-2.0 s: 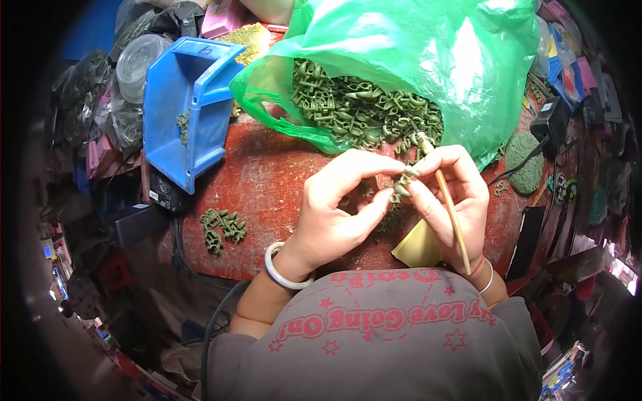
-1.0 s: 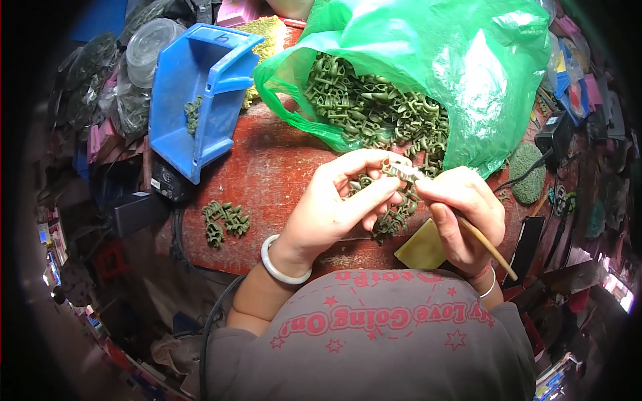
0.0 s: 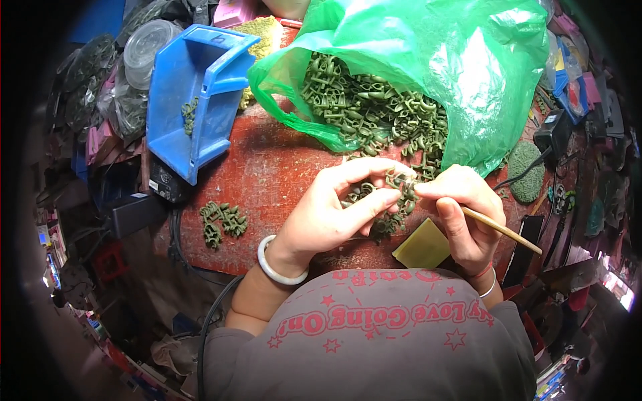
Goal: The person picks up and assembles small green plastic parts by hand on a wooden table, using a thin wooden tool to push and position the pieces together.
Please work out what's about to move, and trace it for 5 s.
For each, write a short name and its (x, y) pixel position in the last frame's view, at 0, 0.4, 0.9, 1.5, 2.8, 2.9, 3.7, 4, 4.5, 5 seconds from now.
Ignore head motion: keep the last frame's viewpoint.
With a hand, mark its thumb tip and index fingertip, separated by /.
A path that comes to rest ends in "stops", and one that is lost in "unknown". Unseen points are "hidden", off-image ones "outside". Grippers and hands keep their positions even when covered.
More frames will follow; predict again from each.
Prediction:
wooden-handled craft knife: (469, 213) (473, 211) (484, 203) (426, 209) (457, 221) (457, 220) (422, 200) (449, 200) (435, 209) (417, 212)
small green plastic part: (400, 182) (402, 186) (380, 164) hidden hidden hidden hidden hidden hidden hidden
small green plastic part: hidden hidden hidden hidden hidden hidden (398, 187) (404, 188) (383, 146) (359, 140)
bunch of green plastic parts: (360, 192) (359, 195) (355, 179) (353, 194) (351, 191) (351, 190) (351, 183) (355, 186) (339, 172) (339, 182)
left hand: (394, 198)/(408, 173) (393, 202)/(407, 177) (376, 183)/(382, 144) (368, 169)/(376, 165) (394, 187)/(392, 180) (393, 188)/(391, 180) (370, 166)/(368, 167) (391, 182)/(387, 177) (374, 172)/(367, 131) (350, 169)/(359, 119)
right hand: (435, 202)/(423, 192) (439, 203)/(425, 194) (446, 178)/(436, 177) (410, 210)/(413, 196) (432, 221)/(412, 188) (450, 224)/(412, 183) (411, 197)/(411, 176) (421, 207)/(420, 192) (400, 221)/(409, 194) (401, 216)/(399, 197)

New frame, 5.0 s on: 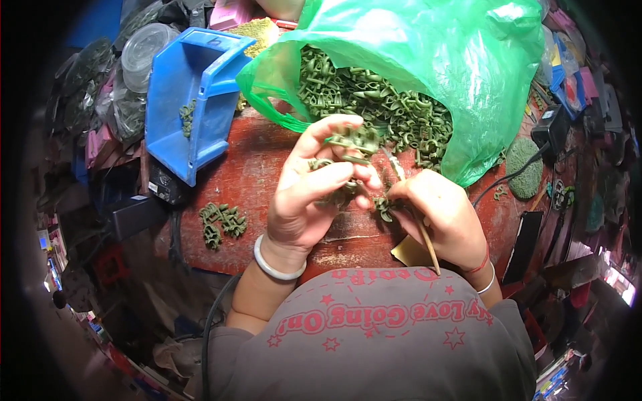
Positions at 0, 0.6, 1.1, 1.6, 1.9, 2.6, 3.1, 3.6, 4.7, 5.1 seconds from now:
wooden-handled craft knife: (414, 210) (443, 198) (474, 199) (449, 222) (454, 222) (459, 221) (469, 221) (432, 207) (456, 197) (436, 197)
small green plastic part: (354, 139) (370, 163) (365, 155) (359, 153) (361, 153) (361, 156) (357, 157) hidden hidden hidden
small green plastic part: (383, 209) (408, 183) (399, 174) (396, 175) (396, 176) (397, 181) (398, 179) hidden hidden hidden
bunch of green plastic parts: (335, 180) (349, 176) (348, 171) (346, 172) (347, 173) (346, 175) (344, 174) (156, 129) (187, 116) (187, 116)
small green plastic part: hidden hidden hidden hidden hidden hidden hidden hidden (358, 166) (344, 159)
left hand: (345, 168)/(354, 118) (383, 187)/(380, 154) (383, 185)/(377, 153) (382, 182)/(379, 156) (382, 183)/(381, 157) (383, 184)/(385, 160) (378, 184)/(379, 157) (153, 113)/(142, 103) (367, 177)/(366, 152) (355, 167)/(358, 146)
right hand: (398, 213)/(396, 195) (406, 200)/(414, 174) (472, 197)/(443, 163) (427, 202)/(418, 186) (429, 205)/(420, 188) (436, 208)/(423, 192) (442, 210)/(428, 196) (403, 197)/(402, 183) (456, 192)/(432, 155) (404, 185)/(400, 162)

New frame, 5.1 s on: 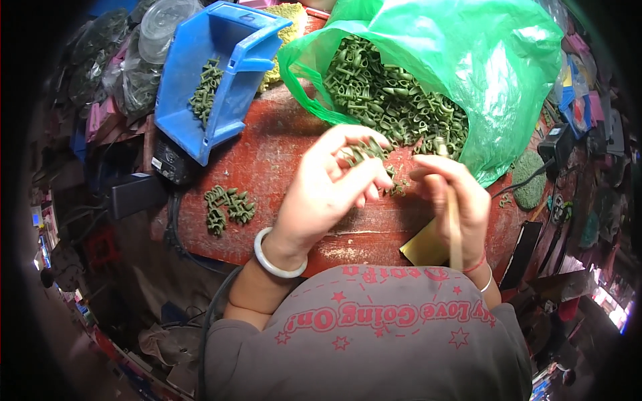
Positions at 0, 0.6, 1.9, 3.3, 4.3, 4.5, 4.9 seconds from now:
wooden-handled craft knife: (451, 198) (454, 198) (419, 170) (468, 211) (447, 186) (451, 180) (462, 215)
small green plastic part: hidden hidden hidden hidden (399, 188) (411, 198) (394, 166)
bunch of green plastic parts: hidden hidden hidden hidden hidden (361, 191) (349, 175)
left hand: (378, 161)/(382, 141) (393, 180)/(401, 175) (367, 160)/(358, 141) (392, 193)/(396, 181) (381, 168)/(391, 160) (393, 199)/(399, 182) (385, 180)/(386, 149)
right hand: (422, 184)/(420, 162) (419, 209)/(424, 180) (401, 175)/(407, 147) (451, 196)/(427, 191) (416, 185)/(415, 172) (419, 180)/(417, 167) (445, 202)/(437, 165)

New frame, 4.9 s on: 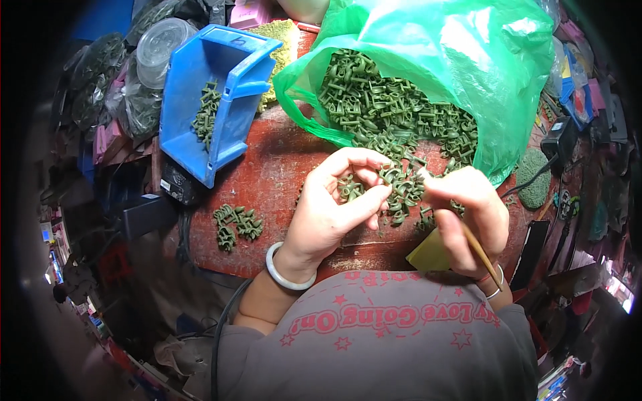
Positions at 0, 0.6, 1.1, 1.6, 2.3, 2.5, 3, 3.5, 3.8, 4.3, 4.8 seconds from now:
wooden-handled craft knife: (460, 225) (446, 231) (429, 191) (466, 192) (465, 206) (463, 203) (464, 193) (446, 175) (429, 173) (447, 192) (452, 218)
bunch of green plastic parts: (350, 189) (350, 191) (346, 203) (360, 195) (361, 198) (359, 197) (355, 186) (339, 192) (338, 188) (353, 187) (350, 185)
left hand: (385, 192)/(384, 162) (385, 195)/(386, 167) (341, 173)/(353, 152) (389, 185)/(397, 181) (398, 201)/(398, 201) (393, 197)/(390, 200) (380, 186)/(376, 171) (366, 170)/(368, 170) (366, 168)/(365, 163) (392, 188)/(389, 170) (386, 187)/(388, 163)
right hand: (444, 212)/(434, 177) (424, 211)/(410, 196) (415, 188)/(413, 170) (434, 201)/(433, 187) (431, 210)/(437, 204) (430, 206)/(435, 201) (437, 196)/(440, 186) (415, 168)/(425, 146) (413, 164)/(416, 147) (417, 194)/(415, 171) (429, 203)/(415, 185)

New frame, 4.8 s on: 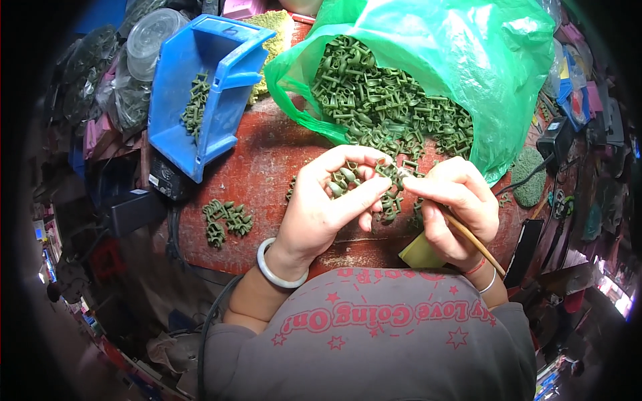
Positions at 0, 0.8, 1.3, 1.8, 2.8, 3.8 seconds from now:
wooden-handled craft knife: (449, 217) (462, 214) (433, 158) (458, 180) (455, 217) (420, 174)
bunch of green plastic parts: (344, 180) (345, 184) (351, 198) (363, 203) (354, 196) (344, 194)
small green plastic part: hidden hidden hidden (415, 180) (394, 182) hidden
left hand: (381, 183)/(383, 158) (381, 187)/(383, 162) (355, 165)/(357, 167) (397, 195)/(398, 172) (394, 192)/(390, 186) (347, 162)/(359, 163)
right hand: (426, 200)/(412, 182) (441, 197)/(425, 183) (417, 158)/(425, 145) (422, 188)/(429, 164) (431, 205)/(418, 189) (400, 173)/(402, 154)

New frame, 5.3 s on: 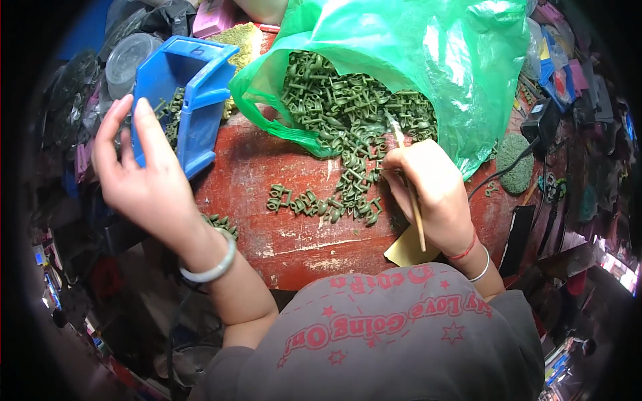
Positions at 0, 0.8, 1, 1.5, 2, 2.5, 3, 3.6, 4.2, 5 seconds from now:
wooden-handled craft knife: (409, 179) (483, 169) (456, 195) (426, 212) (433, 176) (413, 170) (421, 180) (416, 174) (445, 209) (469, 193)
small green plastic part: hidden (381, 158) (370, 149) (378, 164) (322, 148) (323, 166) (335, 164) (319, 158) (339, 172) (332, 168)
small green plastic part: hidden hidden hidden hidden hidden (384, 163) (376, 155) (349, 138) (380, 162) (372, 158)
left hand: (149, 103)/(135, 98) (373, 171)/(379, 145) (362, 163)/(369, 130) (369, 172)/(370, 143) (326, 152)/(325, 121) (353, 153)/(348, 143) (370, 168)/(362, 135) (353, 156)/(339, 127) (377, 178)/(375, 147) (364, 170)/(363, 138)
right hand: (396, 176)/(391, 160) (467, 178)/(450, 154) (442, 186)/(435, 148) (408, 190)/(399, 167) (402, 165)/(396, 141) (391, 174)/(390, 149) (397, 180)/(400, 159) (397, 172)/(397, 158) (415, 191)/(400, 175) (434, 180)/(419, 158)

